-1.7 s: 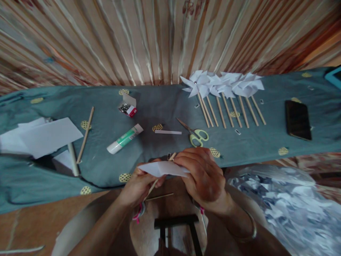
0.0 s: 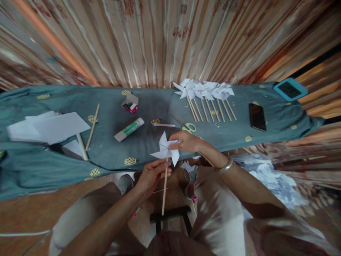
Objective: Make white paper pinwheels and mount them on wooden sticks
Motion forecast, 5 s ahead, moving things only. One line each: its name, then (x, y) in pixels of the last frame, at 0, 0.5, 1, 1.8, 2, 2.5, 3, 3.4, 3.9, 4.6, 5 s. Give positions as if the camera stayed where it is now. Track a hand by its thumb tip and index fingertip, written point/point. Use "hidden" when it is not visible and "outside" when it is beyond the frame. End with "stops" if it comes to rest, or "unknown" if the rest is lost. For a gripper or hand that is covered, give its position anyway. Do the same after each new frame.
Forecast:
left hand: (172, 164)/(170, 160) (173, 165)/(171, 164) (175, 164)/(173, 163) (176, 164)/(174, 162) (177, 163)/(174, 162) (176, 163)/(174, 160) (174, 166)/(174, 161) (176, 166)/(177, 163) (179, 165)/(180, 162) (174, 169)/(173, 166) (172, 166)/(171, 162)

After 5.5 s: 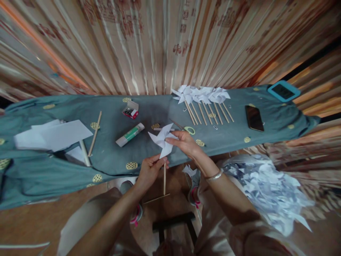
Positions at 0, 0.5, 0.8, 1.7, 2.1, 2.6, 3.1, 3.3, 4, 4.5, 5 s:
white paper pinwheel on a wooden stick: (164, 142) (167, 140) (167, 139) (169, 128) (168, 124) (167, 123) stops
left hand: (168, 158)/(170, 161) (173, 156)/(173, 160) (173, 154)/(172, 156) (171, 147)/(170, 146) (171, 141)/(169, 141) stops
right hand: (164, 141)/(165, 140) (169, 139)/(168, 139) (169, 137)/(167, 137) (176, 124)/(173, 126) (179, 121)/(179, 125) (176, 124)/(177, 128) (174, 126)/(175, 130) (173, 126)/(174, 130) (171, 128)/(172, 131) (169, 130)/(170, 133) (175, 124)/(178, 133)

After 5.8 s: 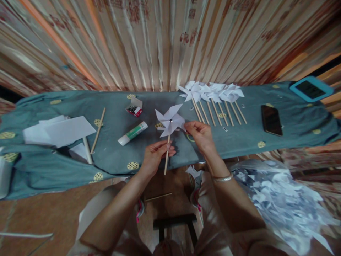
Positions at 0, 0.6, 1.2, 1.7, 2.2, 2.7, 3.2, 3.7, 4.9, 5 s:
white paper pinwheel on a wooden stick: (171, 123) (169, 123) (170, 123) (170, 123) (170, 123) (170, 123) (178, 127) (180, 129) (177, 126) (177, 126)
left hand: (174, 144)/(172, 142) (173, 143)/(171, 141) (173, 143)/(171, 141) (174, 143)/(171, 142) (174, 143)/(172, 141) (173, 143)/(172, 142) (177, 148)/(176, 147) (179, 149)/(176, 147) (177, 146)/(175, 145) (177, 146)/(174, 145)
right hand: (183, 124)/(184, 129) (178, 128)/(181, 134) (175, 131)/(178, 135) (172, 133)/(176, 137) (169, 135)/(174, 140) (187, 122)/(189, 133) (191, 120)/(190, 129) (190, 121)/(192, 130) (186, 124)/(187, 131) (185, 125)/(186, 131)

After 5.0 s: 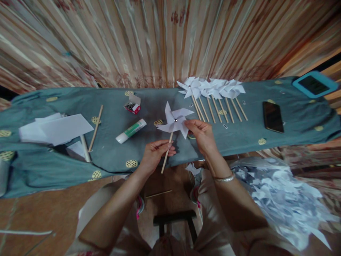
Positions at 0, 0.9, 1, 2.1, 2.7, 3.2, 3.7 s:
white paper pinwheel on a wooden stick: (175, 123) (173, 122) (172, 121) (150, 104) (172, 78) (184, 88) (182, 90)
left hand: (176, 144)/(173, 142) (174, 142)/(172, 141) (174, 143)/(172, 141) (158, 124)/(157, 123) (163, 123)/(162, 123) stops
right hand: (184, 122)/(186, 128) (176, 126)/(180, 134) (175, 127)/(179, 134) (155, 146)/(157, 147) (180, 117)/(179, 121) (194, 116)/(195, 118) (193, 116)/(194, 120)

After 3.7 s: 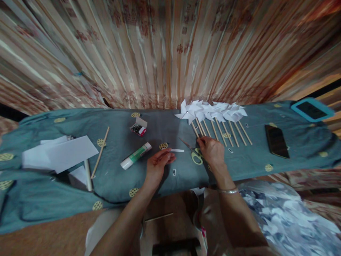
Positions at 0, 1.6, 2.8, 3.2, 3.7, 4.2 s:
white paper square: (72, 153) (72, 153) (72, 149) (162, 167) (167, 166) (166, 164)
left hand: (172, 153)/(171, 150) outside (72, 157)/(77, 155) (156, 182)/(160, 175) (163, 179)/(168, 177) (174, 182)/(170, 171)
right hand: (199, 140)/(200, 142) (169, 163)/(168, 162) (170, 162)/(169, 162) (178, 159)/(175, 157) (178, 168)/(174, 167) (175, 178)/(173, 171)

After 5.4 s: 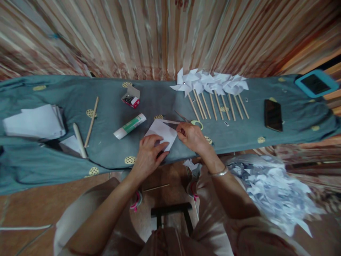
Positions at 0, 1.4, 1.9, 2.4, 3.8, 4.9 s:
white paper square: (161, 135) (162, 136) (163, 137) (164, 137) (166, 146) (169, 146)
left hand: (167, 151)/(169, 145) (165, 159)/(169, 158) (164, 159)/(169, 155) (158, 151)/(158, 142) (163, 134)/(166, 129) (164, 133)/(166, 125)
right hand: (180, 132)/(176, 132) (179, 131)/(177, 133) (182, 127)/(177, 127) (175, 143)/(167, 134) (176, 136)/(166, 132) (180, 152)/(174, 143)

